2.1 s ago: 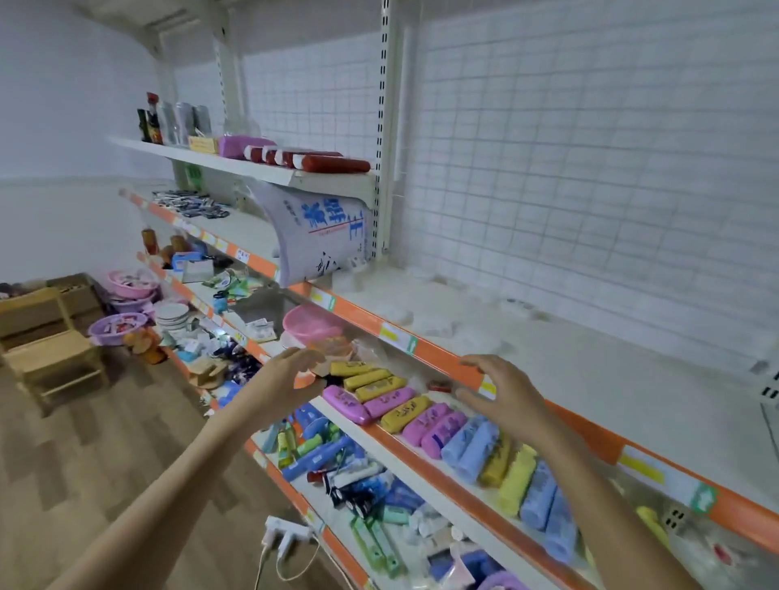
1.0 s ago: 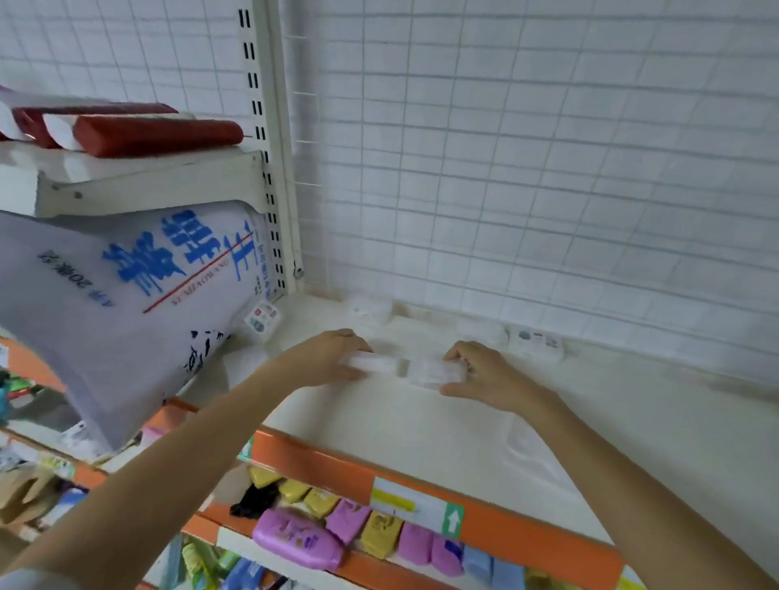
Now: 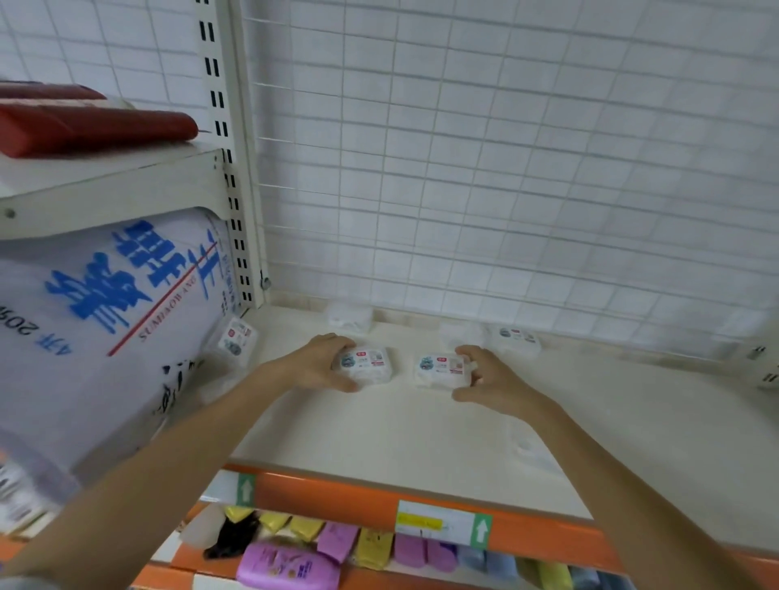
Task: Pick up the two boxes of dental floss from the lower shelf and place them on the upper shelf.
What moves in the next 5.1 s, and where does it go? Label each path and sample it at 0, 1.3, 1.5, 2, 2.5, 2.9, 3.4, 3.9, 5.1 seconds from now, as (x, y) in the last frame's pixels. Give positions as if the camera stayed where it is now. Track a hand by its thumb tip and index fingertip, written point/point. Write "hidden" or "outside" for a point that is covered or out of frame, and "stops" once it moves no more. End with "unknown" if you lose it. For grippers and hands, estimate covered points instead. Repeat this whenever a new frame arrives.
clear dental floss box: (364, 364) outside outside outside outside outside outside outside outside
clear dental floss box: (442, 370) outside hidden hidden hidden outside outside outside outside
left hand: (360, 387)/(355, 348) outside outside outside outside outside outside outside outside
right hand: (453, 397)/(454, 351) outside unknown

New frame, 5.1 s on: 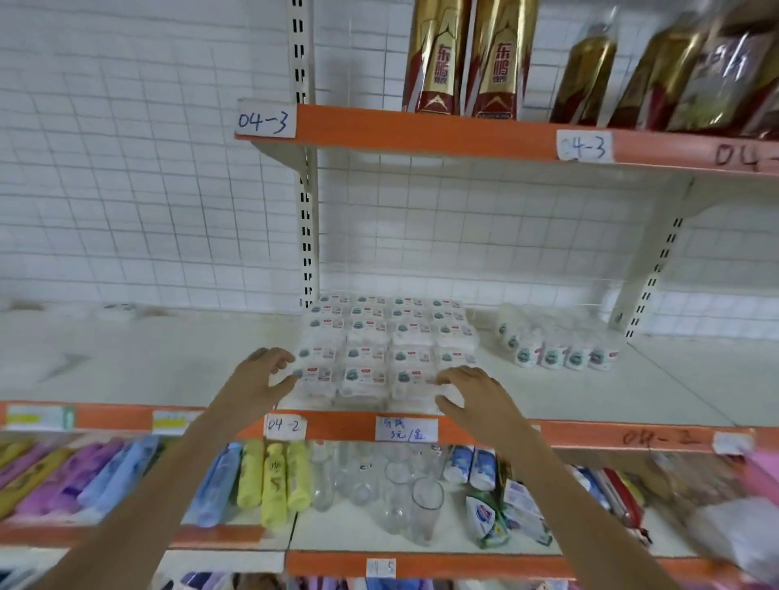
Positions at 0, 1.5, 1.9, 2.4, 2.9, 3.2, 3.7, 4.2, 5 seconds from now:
left hand: (292, 378)/(292, 361) outside outside outside outside outside outside outside outside/(25, 394)
right hand: (437, 391)/(433, 377) outside outside outside outside outside outside outside outside/(21, 545)

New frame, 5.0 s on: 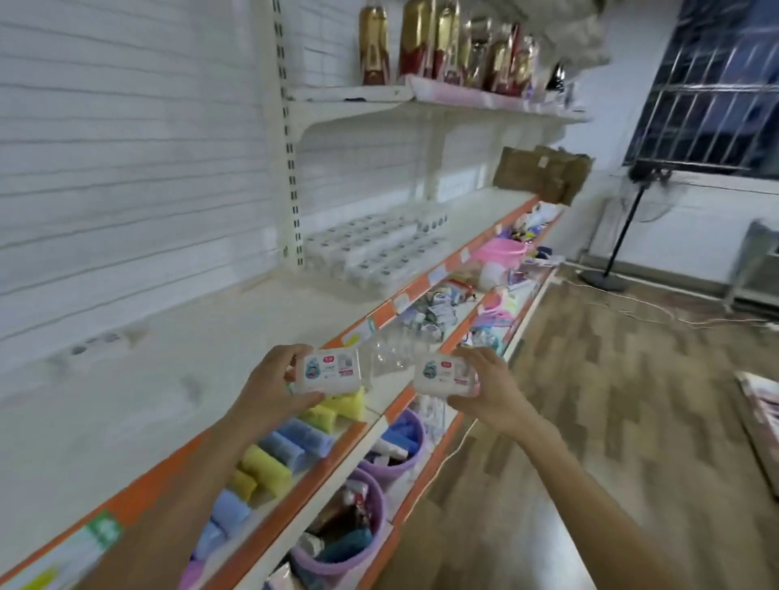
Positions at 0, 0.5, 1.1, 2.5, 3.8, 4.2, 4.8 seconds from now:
clear dental floss box: (329, 370) (468, 335) (477, 257) (405, 238) stops
clear dental floss box: (444, 375) (567, 350) (540, 265) (418, 231) stops
left hand: (320, 397)/(311, 352) (469, 353)/(452, 321) (479, 266)/(465, 244) (409, 245)/(393, 236) (483, 285)/(468, 292) (540, 364)/(526, 360) (501, 480)/(472, 484)
right hand: (443, 406)/(451, 355) (572, 375)/(574, 335) (542, 281)/(542, 256) (426, 237)/(413, 225) (500, 263)/(484, 260) (526, 311)/(508, 308) (475, 378)/(446, 375)

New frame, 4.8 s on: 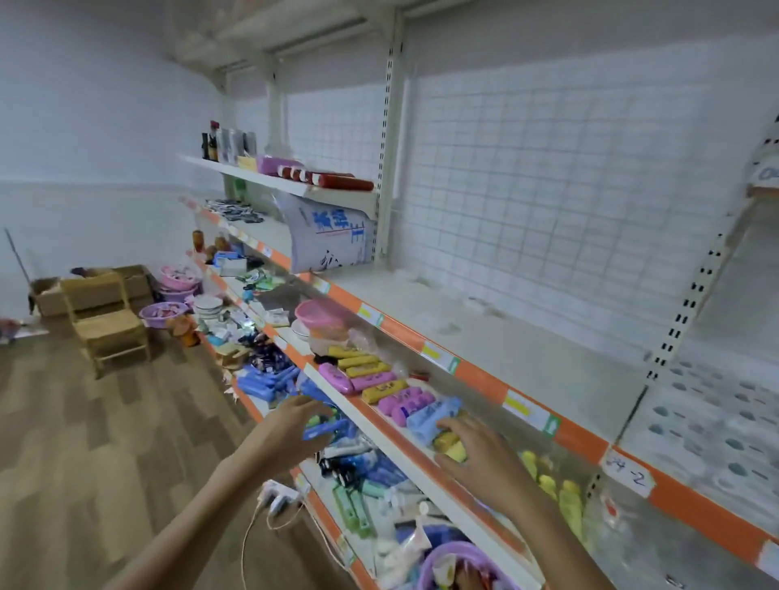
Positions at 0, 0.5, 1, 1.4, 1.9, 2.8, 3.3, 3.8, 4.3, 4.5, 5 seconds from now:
clear dental floss box: (405, 275) (405, 275) (405, 275) (405, 275) (410, 278) (402, 280) (426, 272) (481, 328) (565, 470) (631, 541) outside
clear dental floss box: (452, 296) (452, 296) (452, 296) (452, 296) (450, 295) (438, 300) (465, 305) (511, 426) outside outside outside
left hand: (332, 427)/(336, 405) (326, 337)/(330, 323) (379, 265)/(382, 254) (399, 274)/(405, 260) (402, 281)/(409, 274) (395, 287)/(404, 277) (416, 277)/(432, 267) (462, 327)/(497, 324) (529, 468)/(595, 465) (603, 542)/(661, 519) outside
right hand: (433, 448)/(434, 417) (413, 340)/(415, 324) (437, 279)/(443, 269) (451, 293)/(458, 284) (441, 296)/(456, 290) (423, 304)/(443, 293) (448, 310)/(474, 296) (482, 430)/(530, 423) outside outside outside

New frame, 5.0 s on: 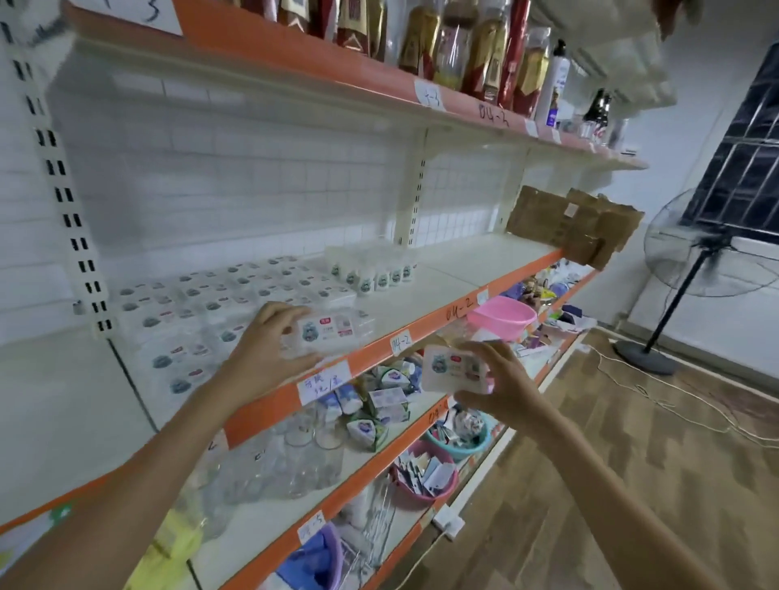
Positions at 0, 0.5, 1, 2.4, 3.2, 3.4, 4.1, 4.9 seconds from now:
clear dental floss box: (329, 331) (165, 321) (177, 344) stops
clear dental floss box: (455, 370) (279, 311) (240, 322) (246, 324) stops
left hand: (319, 356)/(311, 309) (160, 347)/(139, 304) (172, 363)/(145, 332) (279, 554)/(245, 550) unknown
right hand: (457, 395)/(457, 346) (285, 330)/(270, 292) (254, 331)/(230, 307) (409, 432)/(387, 418) outside outside outside outside

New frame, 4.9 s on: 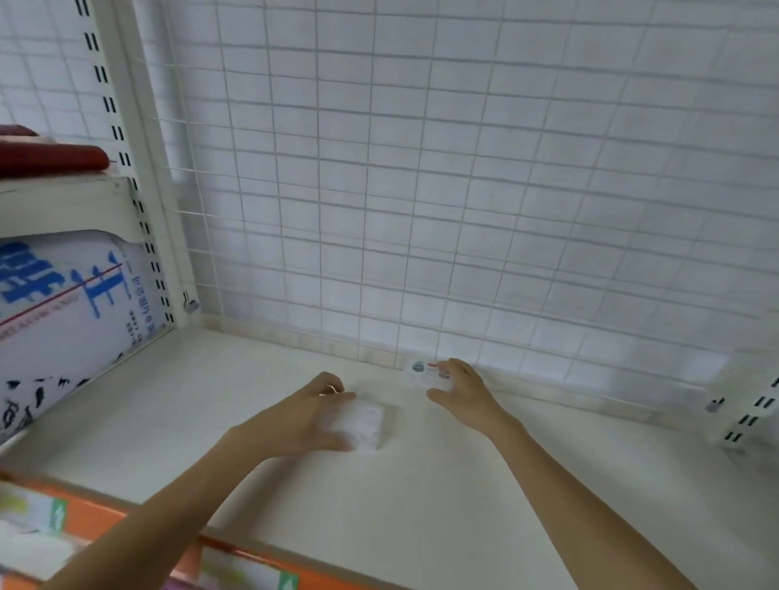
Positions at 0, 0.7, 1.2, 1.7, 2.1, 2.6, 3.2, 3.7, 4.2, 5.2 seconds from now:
clear dental floss box: (355, 423) (352, 404) (355, 404) (537, 474) outside outside outside outside outside outside
clear dental floss box: (430, 373) (430, 421) (436, 432) outside hidden hidden outside outside outside outside
left hand: (361, 448)/(360, 404) (347, 375)/(354, 390) (341, 435)/(355, 379) (534, 521)/(544, 454) outside outside outside outside outside outside
right hand: (426, 393)/(434, 365) (426, 448)/(439, 400) (428, 466)/(453, 416) outside unknown

